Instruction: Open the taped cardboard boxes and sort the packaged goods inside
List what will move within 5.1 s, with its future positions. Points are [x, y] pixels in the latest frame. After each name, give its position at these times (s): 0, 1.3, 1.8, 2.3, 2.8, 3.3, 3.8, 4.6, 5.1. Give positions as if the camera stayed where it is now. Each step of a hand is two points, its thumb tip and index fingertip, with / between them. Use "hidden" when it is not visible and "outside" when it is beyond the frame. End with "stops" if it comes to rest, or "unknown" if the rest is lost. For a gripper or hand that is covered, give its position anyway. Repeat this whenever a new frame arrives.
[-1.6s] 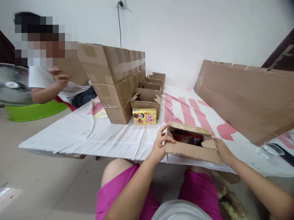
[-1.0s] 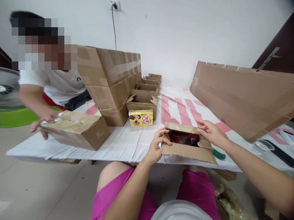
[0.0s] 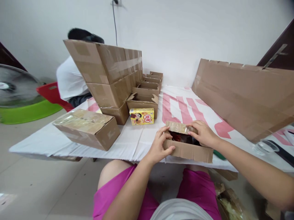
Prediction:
green utility knife: [219, 155] [213, 134] [206, 138] [200, 136] [206, 138] [201, 138] [202, 135] [199, 138] [205, 138]
left hand: [174, 146]/[172, 140] [186, 143]/[183, 136] [186, 143]/[181, 138] [185, 143]/[180, 140] [185, 143]/[180, 139] [185, 143]/[179, 140] [185, 144]/[179, 140] [186, 143]/[180, 138] [185, 143]/[181, 131]
right hand: [189, 131]/[186, 127] [216, 138]/[211, 129] [208, 141]/[202, 134] [203, 139]/[197, 133] [210, 141]/[205, 134] [206, 141]/[199, 134] [204, 138]/[198, 132] [202, 141]/[198, 134] [210, 142]/[204, 134]

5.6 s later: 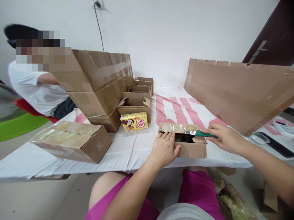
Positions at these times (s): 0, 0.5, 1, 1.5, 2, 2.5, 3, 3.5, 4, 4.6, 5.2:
green utility knife: [202, 134] [202, 132] [200, 131] [207, 136] [207, 137] [207, 145] [209, 144] [205, 146] [194, 126] [185, 132] [185, 133]
left hand: [180, 145]/[175, 134] [180, 145]/[175, 134] [179, 144]/[174, 134] [169, 134]/[166, 126] [170, 138]/[165, 124] [166, 135]/[165, 125] stops
right hand: [207, 136]/[200, 131] [206, 134]/[198, 130] [203, 132]/[195, 130] [199, 129]/[195, 132] [198, 128]/[197, 134] [197, 139]/[196, 138] [198, 134]/[195, 142] [196, 136]/[192, 144] [193, 133]/[189, 127] [184, 132]/[182, 133] [184, 133]/[181, 133]

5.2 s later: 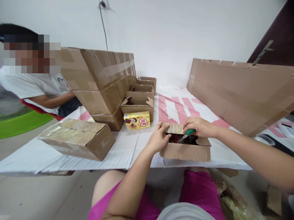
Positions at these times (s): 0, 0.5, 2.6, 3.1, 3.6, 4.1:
open cardboard box with torn flaps: [186, 145] [185, 145] [185, 144] [185, 147] [187, 148] [188, 150]
green utility knife: [188, 133] [185, 124] [180, 114] [226, 126] [233, 168] [228, 147]
right hand: [187, 133]/[184, 133] [185, 127]/[185, 129] [179, 120]/[183, 118] [227, 128]/[224, 127] [238, 171]/[230, 165] [223, 147]/[223, 144]

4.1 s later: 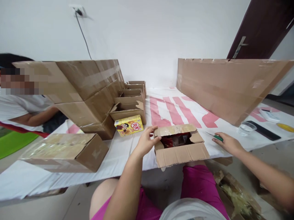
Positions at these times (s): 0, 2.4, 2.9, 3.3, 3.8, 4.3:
open cardboard box with torn flaps: [179, 147] [135, 134] stops
green utility knife: [218, 137] [210, 141] stops
red snack packet: [175, 141] [184, 143] [183, 147] [184, 147] [179, 141] [181, 106]
left hand: [160, 137]/[158, 127] [189, 157]/[180, 134] [181, 149]/[166, 133] [180, 149]/[162, 132] [173, 143]/[166, 134] [179, 111]/[171, 103]
right hand: [213, 139]/[214, 136] [188, 142]/[188, 134] [187, 145]/[187, 138] [190, 141]/[192, 135] [185, 147]/[187, 140] [188, 111]/[188, 107]

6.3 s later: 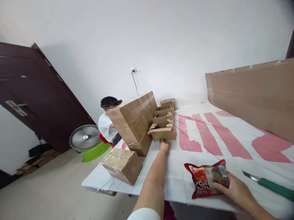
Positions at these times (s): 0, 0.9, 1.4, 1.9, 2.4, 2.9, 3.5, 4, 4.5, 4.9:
green utility knife: [272, 186] [272, 186] [272, 186] [272, 186] [272, 186] [272, 186] [272, 186] [260, 175] [201, 142] [172, 153]
red snack packet: [208, 180] [176, 144] [167, 140] stops
small cardboard box with taped top: [122, 165] [122, 165] [122, 165] [159, 157] [199, 148] [199, 147] [197, 157] [196, 157] [197, 156] [198, 161]
left hand: [172, 140]/[167, 138] [173, 149]/[172, 140] [133, 177]/[131, 173] unknown
right hand: [214, 181]/[217, 175] [220, 174]/[218, 173] [219, 179]/[220, 178] [220, 180]/[220, 179] [220, 179]/[220, 178] [219, 177]/[219, 178] [229, 172]/[230, 171] [263, 177]/[258, 172] [215, 143]/[210, 138] [187, 153]/[184, 151]

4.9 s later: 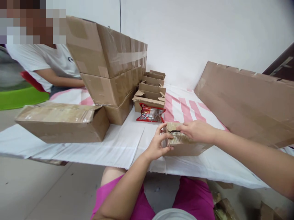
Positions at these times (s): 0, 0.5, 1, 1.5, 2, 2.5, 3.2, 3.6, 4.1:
green utility knife: [176, 131] [235, 129] [199, 132] [237, 162] [232, 163] [232, 168] stops
right hand: [183, 133]/[177, 130] [210, 133]/[209, 136] [201, 132]/[196, 131] [221, 151]/[226, 155] [225, 156]/[225, 153] [240, 171]/[232, 169] [214, 136]/[207, 136] [193, 132]/[190, 131] [193, 128]/[191, 129]

